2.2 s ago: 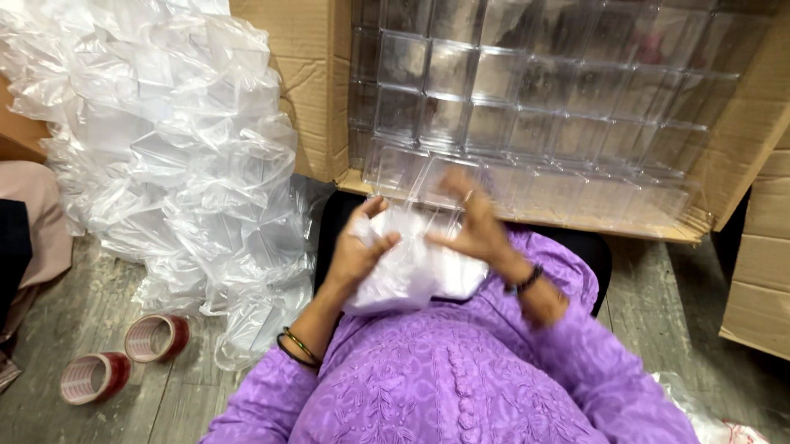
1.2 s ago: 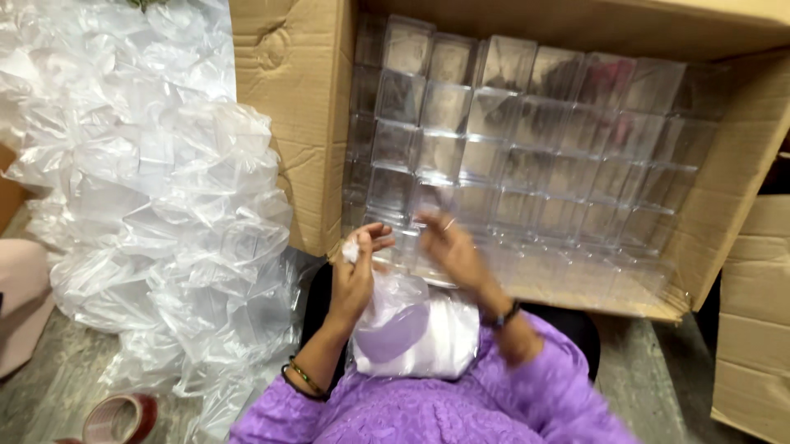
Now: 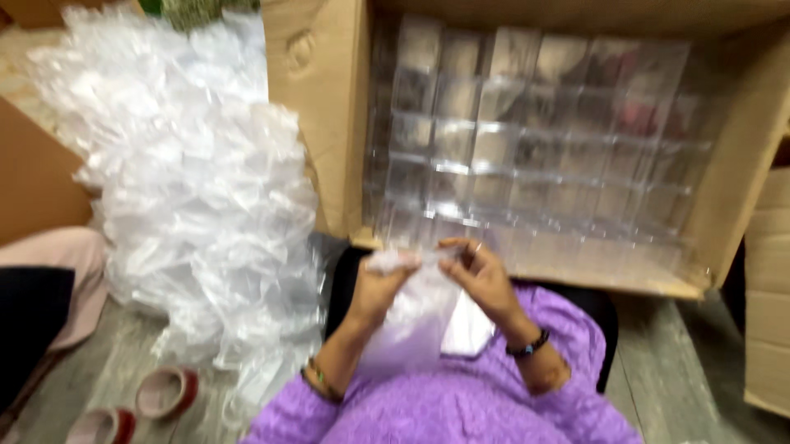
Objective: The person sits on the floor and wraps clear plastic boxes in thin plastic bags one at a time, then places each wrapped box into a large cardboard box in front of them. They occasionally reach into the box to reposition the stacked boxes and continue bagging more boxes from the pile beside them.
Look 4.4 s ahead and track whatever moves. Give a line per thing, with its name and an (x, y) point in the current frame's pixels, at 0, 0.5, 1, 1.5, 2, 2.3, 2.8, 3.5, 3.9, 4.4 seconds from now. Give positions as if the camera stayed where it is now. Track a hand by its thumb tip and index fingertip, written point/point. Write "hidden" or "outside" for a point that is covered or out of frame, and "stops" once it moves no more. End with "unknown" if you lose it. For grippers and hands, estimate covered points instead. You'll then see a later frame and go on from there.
bunch of thin plastic bags: (407, 314) (401, 272) (391, 307) (380, 348) (356, 326) (369, 290) (366, 349) (253, 349) (194, 323) (355, 282)
clear plastic box in a thin bag: hidden hidden hidden hidden hidden (376, 218) (367, 288) (210, 258) (184, 254) hidden
right hand: (450, 259)/(445, 255) (429, 257)/(429, 253) (423, 240)/(428, 239) (434, 277)/(433, 283) (431, 258)/(432, 252) (433, 225)/(434, 221) (412, 276)/(410, 275) (392, 284)/(394, 285) (394, 274)/(397, 268) (394, 272)/(390, 255)

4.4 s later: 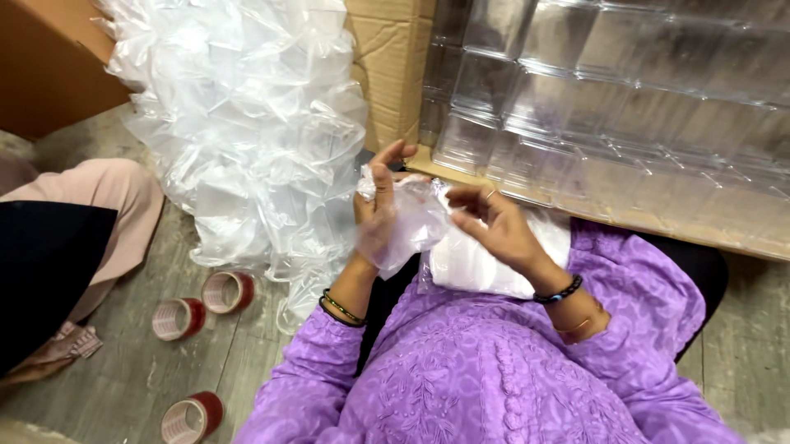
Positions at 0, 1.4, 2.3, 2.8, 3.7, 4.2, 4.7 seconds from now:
bunch of thin plastic bags: (405, 224) (455, 255) (444, 264) (475, 227) (412, 293) (284, 97) (289, 195)
clear plastic box in a thin bag: hidden hidden hidden (512, 170) (469, 234) outside hidden
left hand: (384, 166)/(405, 146) (492, 197)/(490, 202) (469, 220)/(469, 222) (492, 148)/(494, 142) (438, 207)/(451, 209) outside/(228, 27) (266, 149)/(226, 157)
right hand: (451, 216)/(448, 193) (515, 196)/(512, 194) (511, 206)/(503, 216) (558, 164)/(568, 147) (471, 184)/(467, 183) (504, 197)/(507, 203) (456, 192)/(458, 176)

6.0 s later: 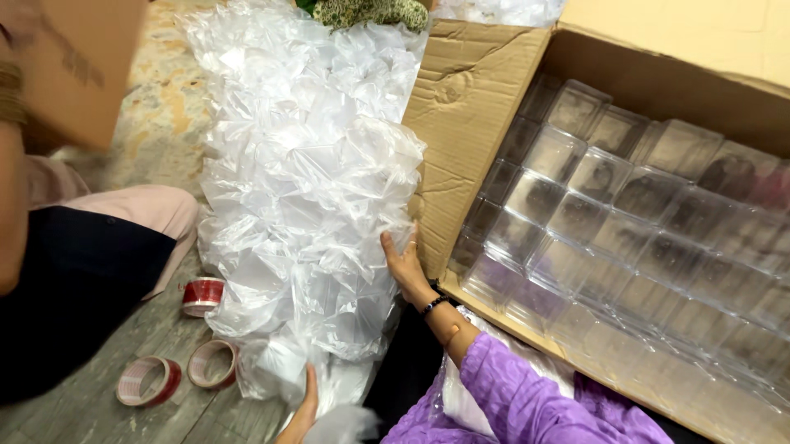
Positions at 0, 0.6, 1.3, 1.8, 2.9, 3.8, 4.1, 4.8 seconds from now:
bunch of thin plastic bags: (339, 427) (378, 395) (388, 335) (380, 294) (367, 352) (344, 296) (387, 331) (495, 354)
pile of bagged plastic boxes: (309, 203) (302, 197) (295, 177) (291, 168) (288, 187) (270, 165) (283, 208) (283, 208)
left hand: (316, 358)/(318, 368) (343, 334)/(362, 331) (382, 285)/(397, 290) (342, 268)/(351, 275) (365, 297)/(357, 328) (348, 267)/(358, 269) (372, 288)/(386, 281) (485, 281)/(512, 272)
right hand: (384, 236)/(416, 223) (366, 196)/(397, 205) (362, 152)/(393, 163) (351, 140)/(379, 148) (363, 252)/(387, 275) (333, 244)/(361, 239) (389, 330)/(393, 297) (501, 402)/(515, 385)

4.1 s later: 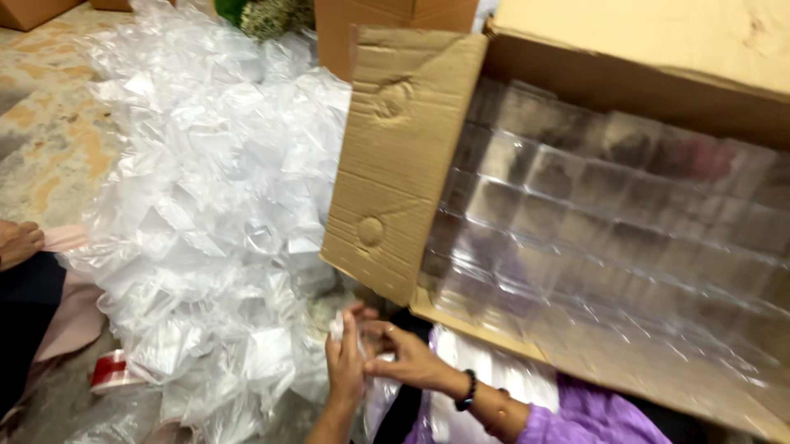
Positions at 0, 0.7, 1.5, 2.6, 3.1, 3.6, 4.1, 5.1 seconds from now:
bunch of thin plastic bags: (368, 364) (481, 375) (502, 434) outside (488, 410) (486, 429) outside outside
clear plastic box in a thin bag: hidden hidden hidden hidden (530, 337) (499, 362) (376, 368) (438, 317)
left hand: (345, 320)/(359, 309) (461, 304)/(487, 286) (517, 366)/(508, 358) (466, 382)/(466, 394) (532, 330)/(529, 331) (506, 347)/(509, 336) (367, 345)/(374, 343) (434, 392)/(437, 402)
right hand: (369, 365)/(369, 326) (495, 424)/(506, 403) (543, 368)/(536, 363) (556, 425)/(551, 417) (605, 355)/(600, 362) (569, 366)/(565, 371) (439, 359)/(436, 350) (466, 318)/(452, 308)

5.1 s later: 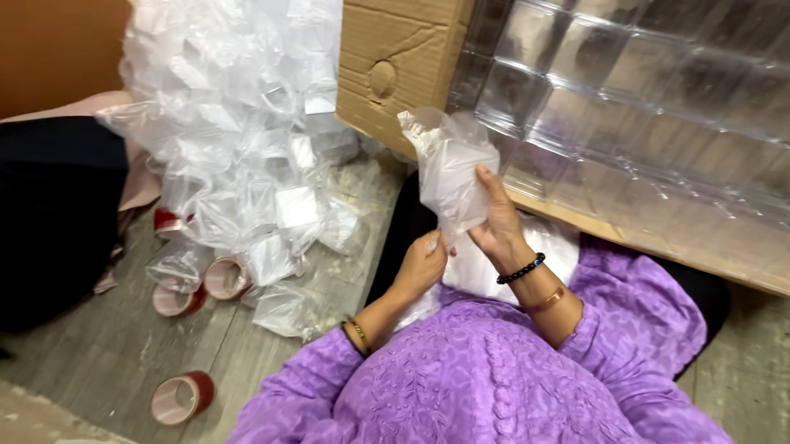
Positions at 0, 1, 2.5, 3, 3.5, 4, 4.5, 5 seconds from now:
bunch of thin plastic bags: (422, 296) (401, 299) (394, 308) (393, 307) (359, 273) (369, 253) (507, 187) (531, 213)
clear plastic box in a thin bag: (454, 173) (444, 225) (452, 233) (442, 229) (376, 202) hidden hidden hidden
left hand: (449, 245)/(452, 254) (448, 255)/(442, 211) (452, 268)/(449, 214) (447, 207)/(455, 215) (355, 207)/(359, 221) (340, 189)/(336, 175) (465, 168)/(476, 150) (533, 179)/(529, 180)
right hand: (479, 168)/(467, 162) (451, 267)/(452, 204) (451, 271)/(474, 205) (468, 269)/(466, 213) (439, 262)/(450, 201) (451, 235)/(454, 199) (496, 235)/(492, 230) (549, 196)/(561, 172)

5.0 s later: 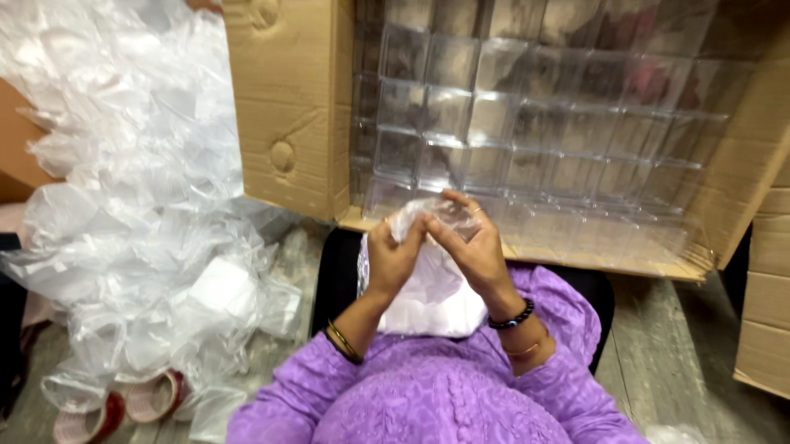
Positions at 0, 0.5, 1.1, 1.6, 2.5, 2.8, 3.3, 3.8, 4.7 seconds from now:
bunch of thin plastic bags: (430, 247) (431, 278) (444, 273) (448, 295) (481, 301) (475, 297) (471, 308) (416, 348) (389, 308)
clear plastic box in a thin bag: hidden hidden hidden hidden hidden (507, 238) (474, 250) (460, 323) (406, 237)
left hand: (423, 217)/(423, 219) (434, 242)/(430, 250) (448, 241)/(447, 250) (441, 257)/(443, 272) (485, 240)/(493, 242) (518, 212)/(520, 200) (497, 231)/(501, 224) (432, 290)/(453, 300) (377, 258)/(361, 233)
right hand: (438, 229)/(445, 208) (455, 250)/(449, 246) (467, 252)/(461, 252) (470, 252)/(469, 262) (548, 259)/(551, 249) (569, 227)/(569, 233) (545, 240)/(539, 238) (445, 246)/(441, 249) (411, 270)/(432, 228)

